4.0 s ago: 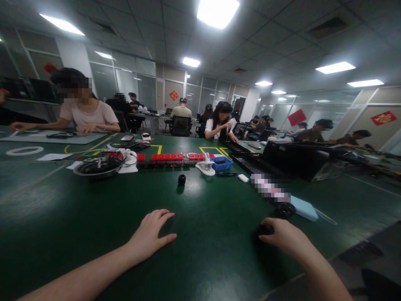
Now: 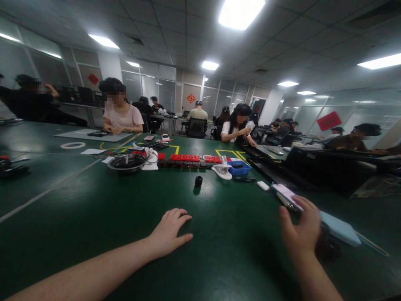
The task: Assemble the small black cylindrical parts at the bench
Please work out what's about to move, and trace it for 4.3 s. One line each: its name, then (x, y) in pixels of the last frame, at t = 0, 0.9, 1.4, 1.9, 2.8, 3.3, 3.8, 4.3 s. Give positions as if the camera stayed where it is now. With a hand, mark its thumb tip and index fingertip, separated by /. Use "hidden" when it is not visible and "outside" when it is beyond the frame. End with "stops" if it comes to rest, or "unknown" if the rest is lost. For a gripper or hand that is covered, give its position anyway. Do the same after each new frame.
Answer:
black cylindrical part: (199, 181) (192, 196) (189, 233) (189, 232) (188, 230) stops
left hand: (191, 236)/(193, 218) (188, 225)/(186, 207) (188, 245)/(190, 228) (189, 246)/(192, 228) (190, 242)/(188, 230) stops
right hand: (279, 207)/(287, 195) (192, 199)/(189, 190) (190, 242)/(188, 226) (195, 242)/(187, 216) (185, 241)/(191, 209) (190, 239)/(191, 208) (193, 238)/(190, 208) (188, 239)/(189, 210)

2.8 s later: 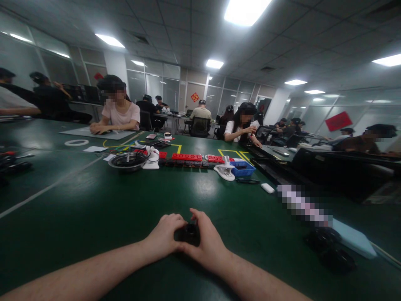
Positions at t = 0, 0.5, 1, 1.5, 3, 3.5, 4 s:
black cylindrical part: (187, 234) (187, 234) (187, 234) (186, 232) (186, 233) (186, 233) (198, 250)
black threaded ring: hidden hidden hidden hidden (212, 213) (213, 230) hidden
left hand: (189, 246)/(187, 234) (188, 246)/(187, 233) (188, 245)/(188, 233) (187, 245)/(186, 235) (190, 247)/(190, 232) (190, 249)/(191, 228) (187, 260)/(191, 221)
right hand: (184, 247)/(190, 212) (189, 244)/(191, 211) (192, 244)/(190, 211) (186, 244)/(189, 213) (207, 218)/(209, 200) (213, 225)/(211, 209) (194, 268)/(192, 253)

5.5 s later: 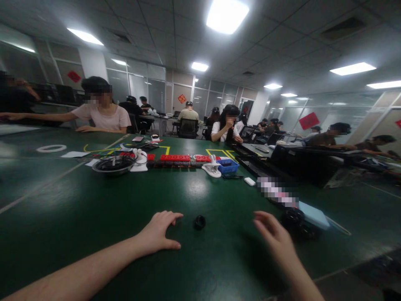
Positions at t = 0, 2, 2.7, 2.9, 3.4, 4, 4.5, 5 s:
black cylindrical part: (199, 222) hidden (318, 228) (317, 227) (316, 225) (313, 227) (309, 226) hidden
left hand: (180, 247)/(183, 217) (179, 248)/(183, 222) (181, 245)/(184, 222) (180, 245)/(183, 222) (181, 246)/(183, 222) (179, 247)/(182, 222) (180, 247)/(183, 222) (179, 226)/(174, 237)

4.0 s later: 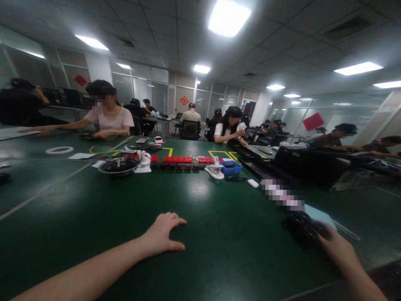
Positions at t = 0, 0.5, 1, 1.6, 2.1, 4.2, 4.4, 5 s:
bunch of black cylindrical parts: (301, 226) (301, 226) hidden hidden hidden (300, 222) (279, 214) (205, 187)
left hand: (184, 249)/(186, 224) (184, 249)/(187, 224) (183, 228)/(178, 238) (185, 232)/(180, 236) (184, 233)/(180, 236) (300, 225)/(283, 216) (281, 217)/(268, 209) (202, 189)/(198, 182)

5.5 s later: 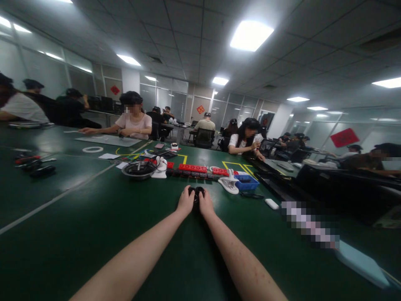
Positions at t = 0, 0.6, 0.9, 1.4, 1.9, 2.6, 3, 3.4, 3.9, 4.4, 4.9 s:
black cylindrical part: hidden hidden hidden hidden (191, 192) (191, 192) (189, 191) (188, 191) (162, 201) (193, 271) (196, 259)
left hand: (192, 191)/(190, 186) (190, 187)/(184, 181) (199, 204)/(194, 189) (195, 204)/(192, 194) (195, 204)/(193, 195) (190, 194)/(184, 186) (186, 198)/(190, 184) (190, 196)/(189, 188) (165, 207)/(162, 196) (200, 290)/(203, 264) (197, 274)/(200, 248)
right hand: (201, 192)/(201, 187) (204, 193)/(204, 189) (203, 195)/(202, 195) (203, 194)/(202, 194) (202, 196)/(203, 192) (205, 194)/(206, 191) (209, 192)/(207, 190) (211, 191)/(207, 191) (211, 191)/(206, 193) (196, 258)/(198, 230) (205, 272)/(199, 244)

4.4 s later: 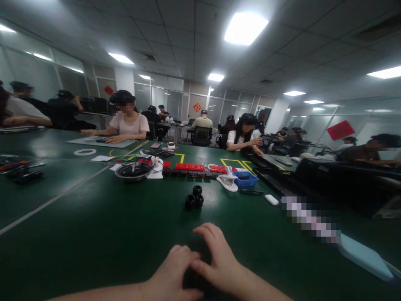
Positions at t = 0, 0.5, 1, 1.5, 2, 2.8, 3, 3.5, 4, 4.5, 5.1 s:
black cylindrical part: (191, 277) (193, 264) (194, 256) (193, 255) stops
black threaded ring: hidden (206, 261) (211, 236) (207, 243) (204, 249) stops
left hand: (198, 298)/(201, 268) (195, 280)/(198, 251) (197, 271)/(201, 251) (198, 274)/(199, 248) (201, 270)/(202, 247) (199, 271)/(201, 250) (199, 272)/(202, 245) (200, 270)/(200, 252) (201, 272)/(201, 250) (198, 270)/(202, 250) (201, 272)/(200, 250)
right hand: (192, 265)/(194, 234) (202, 278)/(195, 248) (217, 245)/(209, 227) (204, 252)/(206, 232) (204, 267)/(198, 239) (200, 268)/(198, 232) (210, 267)/(198, 230) (197, 267)/(200, 231) (202, 267)/(201, 227) (205, 265)/(198, 231) (196, 272)/(200, 224)

